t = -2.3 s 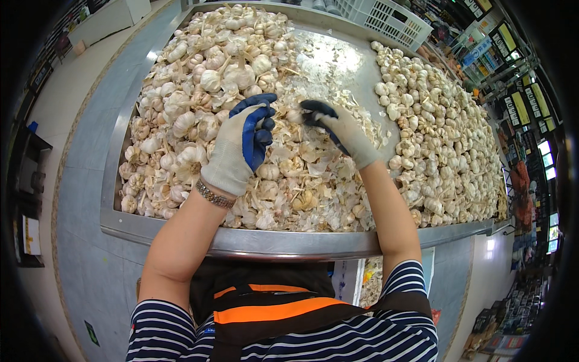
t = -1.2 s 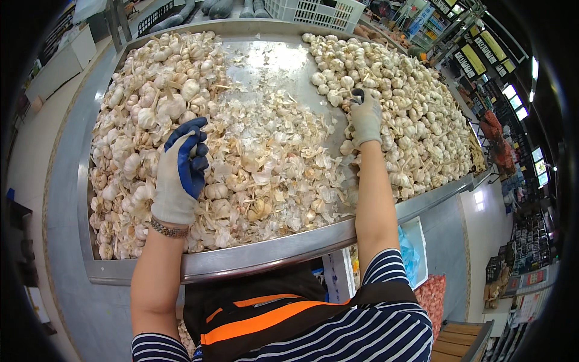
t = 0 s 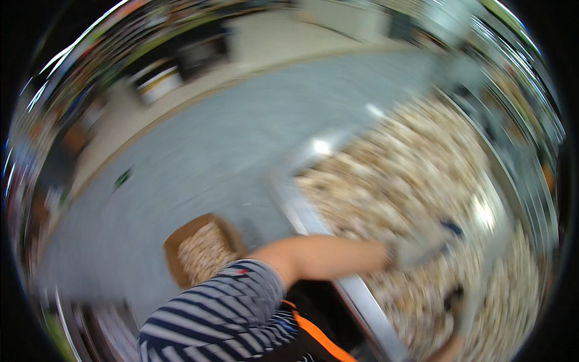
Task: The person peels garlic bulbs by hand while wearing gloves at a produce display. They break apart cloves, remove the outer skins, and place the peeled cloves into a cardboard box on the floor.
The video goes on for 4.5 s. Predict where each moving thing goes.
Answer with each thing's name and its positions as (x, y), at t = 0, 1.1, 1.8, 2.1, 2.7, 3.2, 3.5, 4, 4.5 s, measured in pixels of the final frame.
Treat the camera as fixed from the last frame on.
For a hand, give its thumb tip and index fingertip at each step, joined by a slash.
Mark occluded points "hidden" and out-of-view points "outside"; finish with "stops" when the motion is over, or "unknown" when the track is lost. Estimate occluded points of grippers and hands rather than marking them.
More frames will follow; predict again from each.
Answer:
handful of garlic cloves: hidden hidden (433, 251) (431, 246) (427, 249) (430, 242) (432, 238) (434, 231) (419, 291)
left hand: (451, 233)/(452, 233) (457, 207)/(460, 209) (445, 243)/(452, 247) (442, 239)/(448, 242) (439, 244)/(448, 245) (449, 256)/(453, 255) (445, 255)/(450, 255) (444, 223)/(449, 223) (439, 284)/(438, 295)
right hand: (451, 290)/(449, 288) (455, 241)/(461, 228) (462, 288)/(457, 278) (466, 282)/(470, 268) (432, 299)/(444, 283) (451, 281)/(462, 269) (447, 269)/(452, 260) (449, 309)/(461, 294) (440, 328)/(448, 317)

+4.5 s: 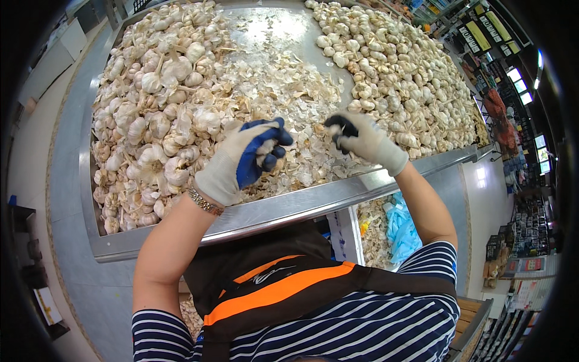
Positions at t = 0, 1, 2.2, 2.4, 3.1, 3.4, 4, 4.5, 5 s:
handful of garlic cloves: (265, 149) (264, 142) (264, 137) (262, 135) (249, 128) (250, 130) stops
left hand: (271, 123)/(287, 128) (265, 120)/(279, 110) (256, 109)/(278, 110) (257, 111)/(278, 106) (243, 106)/(258, 99) (245, 107)/(259, 101) (250, 112)/(262, 103) (250, 111)/(263, 103) (245, 101)/(267, 103)
right hand: (339, 137)/(331, 123) (331, 116)/(324, 95) (308, 119)/(291, 101) (336, 163)/(319, 155) (311, 124)/(299, 104) (314, 118)/(307, 99) (320, 112)/(317, 92) (302, 111)/(300, 97) (292, 99)/(278, 91)

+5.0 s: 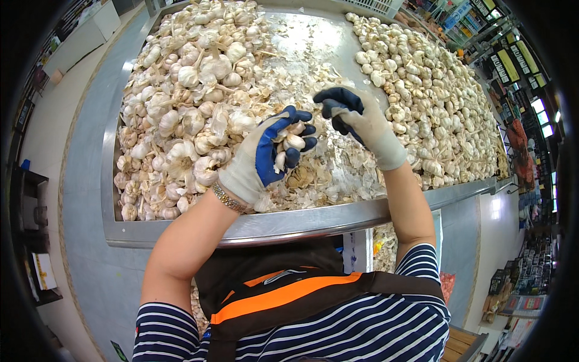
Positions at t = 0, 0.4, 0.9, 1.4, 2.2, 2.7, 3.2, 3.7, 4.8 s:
handful of garlic cloves: (289, 142) (278, 128) (257, 116) (258, 115) (264, 122) (266, 123) (291, 154) (291, 154) (296, 158)
left hand: (284, 109)/(305, 115) (266, 100)/(288, 99) (243, 90)/(269, 87) (245, 94)/(264, 87) (258, 97)/(273, 96) (258, 99)/(273, 97) (296, 128)/(306, 125) (295, 127)/(310, 132) (296, 133)/(306, 139)
right hand: (332, 115)/(318, 105) (343, 126)/(333, 112) (341, 95)/(335, 85) (336, 110)/(334, 101) (339, 117)/(338, 102) (319, 130)/(315, 112) (327, 126)/(316, 112) (318, 117)/(309, 118) (314, 131)/(306, 121)

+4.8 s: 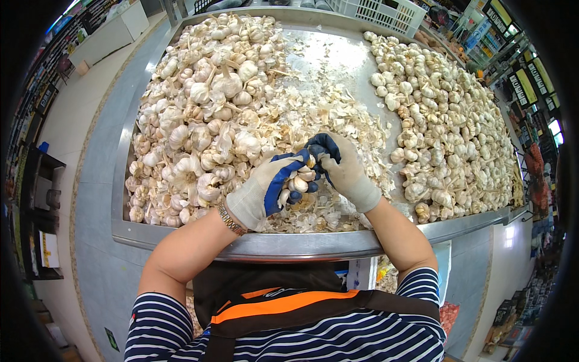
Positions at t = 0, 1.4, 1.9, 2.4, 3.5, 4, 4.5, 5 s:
pale pinkish garlic bulb: hidden hidden hidden hidden (288, 121) (296, 127) (329, 128) (309, 147)
left hand: (300, 156)/(310, 163) (162, 321)/(165, 318) (110, 233)/(96, 218) (280, 137)/(293, 121) (298, 140)/(279, 114) (298, 148)/(284, 116) (286, 132)/(286, 115) (298, 142)/(305, 151)
right hand: (318, 155)/(312, 145) (322, 167)/(302, 148) (335, 139)/(328, 118) (362, 113)/(357, 99) (344, 125)/(345, 110) (339, 131)/(334, 112) (334, 138)/(325, 115) (313, 162)/(307, 131)

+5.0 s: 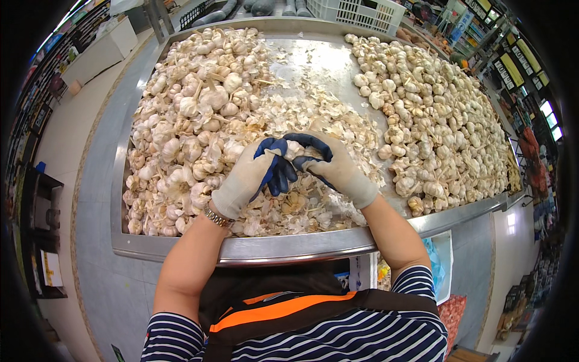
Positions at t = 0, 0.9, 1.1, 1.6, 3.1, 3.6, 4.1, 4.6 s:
pale pinkish garlic bulb: (294, 150) (432, 88) hidden hidden hidden hidden hidden hidden
yellowish-brown garlic bulb: (291, 203) (291, 203) (291, 203) (291, 203) (291, 203) (291, 203) (291, 203) (298, 218)
left hand: (283, 146)/(291, 154) (276, 146)/(274, 141) (274, 142)/(273, 139) (246, 120)/(244, 115) (254, 126)/(258, 120) (249, 123)/(250, 115) (272, 137)/(270, 126) (276, 146)/(274, 136)
right hand: (299, 164)/(291, 135) (430, 94)/(442, 84) (430, 102)/(443, 88) (319, 158)/(304, 141) (458, 167)/(466, 160) (355, 202)/(344, 183) (317, 186)/(308, 163) (318, 223)/(298, 205)

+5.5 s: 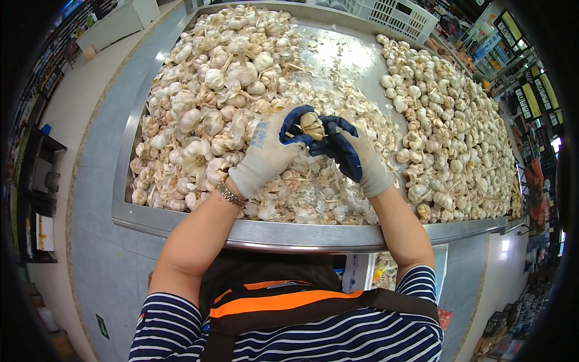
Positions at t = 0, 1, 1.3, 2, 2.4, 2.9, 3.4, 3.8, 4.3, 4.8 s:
yellowish-brown garlic bulb: (311, 125) (155, 290) hidden hidden hidden hidden hidden hidden hidden hidden
left hand: (304, 142)/(310, 110) (156, 288)/(155, 283) (171, 317)/(171, 315) (231, 154)/(216, 129) (273, 147)/(268, 123) (255, 147)/(246, 124) (263, 154)/(254, 129) (274, 152)/(265, 128) (279, 152)/(271, 129) (269, 177)/(259, 153)
right hand: (330, 131)/(317, 122) (311, 171)/(292, 149) (295, 159)/(289, 138) (311, 142)/(304, 124) (309, 154)/(306, 130) (262, 193)/(246, 171) (267, 193)/(251, 174) (282, 186)/(268, 169) (287, 186)/(272, 170) (287, 190)/(273, 171)

